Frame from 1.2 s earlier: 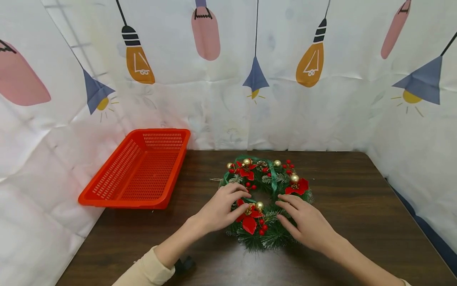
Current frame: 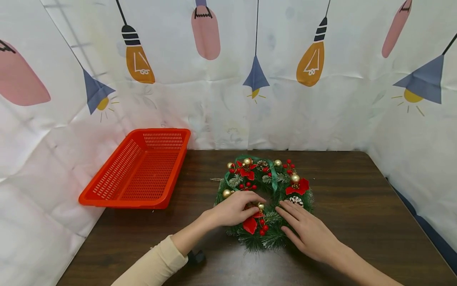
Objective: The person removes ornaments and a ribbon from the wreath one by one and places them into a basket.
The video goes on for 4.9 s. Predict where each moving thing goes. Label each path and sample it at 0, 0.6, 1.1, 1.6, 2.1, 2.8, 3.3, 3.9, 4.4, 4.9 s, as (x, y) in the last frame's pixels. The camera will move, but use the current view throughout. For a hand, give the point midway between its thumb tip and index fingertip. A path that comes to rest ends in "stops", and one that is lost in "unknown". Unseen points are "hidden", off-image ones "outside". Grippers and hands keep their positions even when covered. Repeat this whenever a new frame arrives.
small gold ball ornament: (261, 206) (259, 205) (259, 206) (259, 213) (264, 219) (268, 218) (262, 211) (243, 200) (231, 192) (218, 184)
left hand: (257, 208) (255, 208) (256, 210) (254, 217) (260, 223) (263, 223) (257, 215) (238, 203) (226, 196) (212, 188)

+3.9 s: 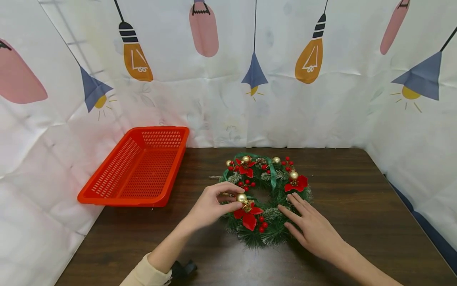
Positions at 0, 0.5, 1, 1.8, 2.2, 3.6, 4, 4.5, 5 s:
small gold ball ornament: (242, 198) (230, 190) (217, 182) (207, 179) (206, 179) (202, 178) (200, 176) (196, 175) (186, 171)
left hand: (237, 201) (225, 194) (211, 185) (199, 182) (198, 182) (194, 180) (192, 179) (188, 177) (177, 173)

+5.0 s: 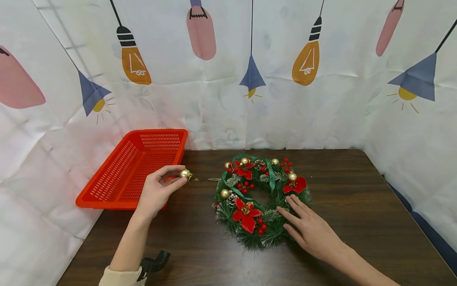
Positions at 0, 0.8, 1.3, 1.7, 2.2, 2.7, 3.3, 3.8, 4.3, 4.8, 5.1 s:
small gold ball ornament: (185, 173) (168, 170) (157, 170) (154, 171) (159, 168) (164, 164) stops
left hand: (176, 175) (158, 171) (148, 170) (144, 171) (144, 171) (150, 169) (166, 170) (182, 175) (196, 181) (207, 188) (211, 191)

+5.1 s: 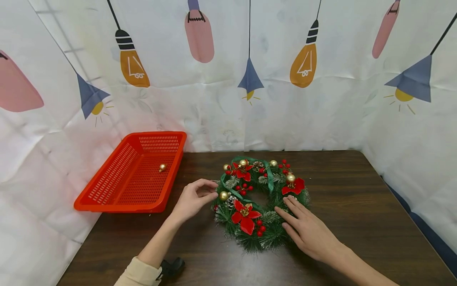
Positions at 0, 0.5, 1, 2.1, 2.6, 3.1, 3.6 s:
small gold ball ornament: (224, 195) (224, 195) (225, 195) (229, 193) (233, 192) (237, 188) (242, 185)
left hand: (210, 193) (215, 197) (218, 198) (223, 196) (228, 195) (233, 192) (238, 189)

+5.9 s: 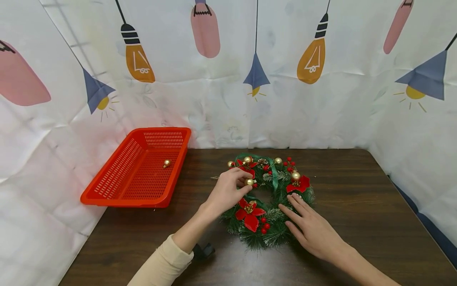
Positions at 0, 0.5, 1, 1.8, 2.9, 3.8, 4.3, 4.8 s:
small gold ball ornament: (249, 182) (242, 186) (229, 186) (201, 176) (171, 169) (152, 171) (148, 197) (148, 197)
left hand: (246, 185) (238, 189) (225, 190) (196, 177) (164, 167) (144, 168) (142, 169) (148, 168)

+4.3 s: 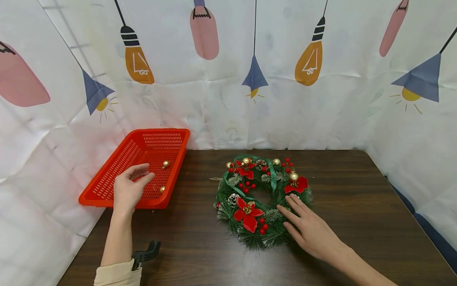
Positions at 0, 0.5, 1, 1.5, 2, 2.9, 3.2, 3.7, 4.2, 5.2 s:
green Christmas wreath: (264, 199) (264, 199) (261, 203) (260, 210) (263, 210) (263, 203) stops
left hand: (141, 170) (147, 169) (158, 167) (163, 167) (173, 171) (197, 185) (202, 190) (205, 193) (206, 196) (215, 204)

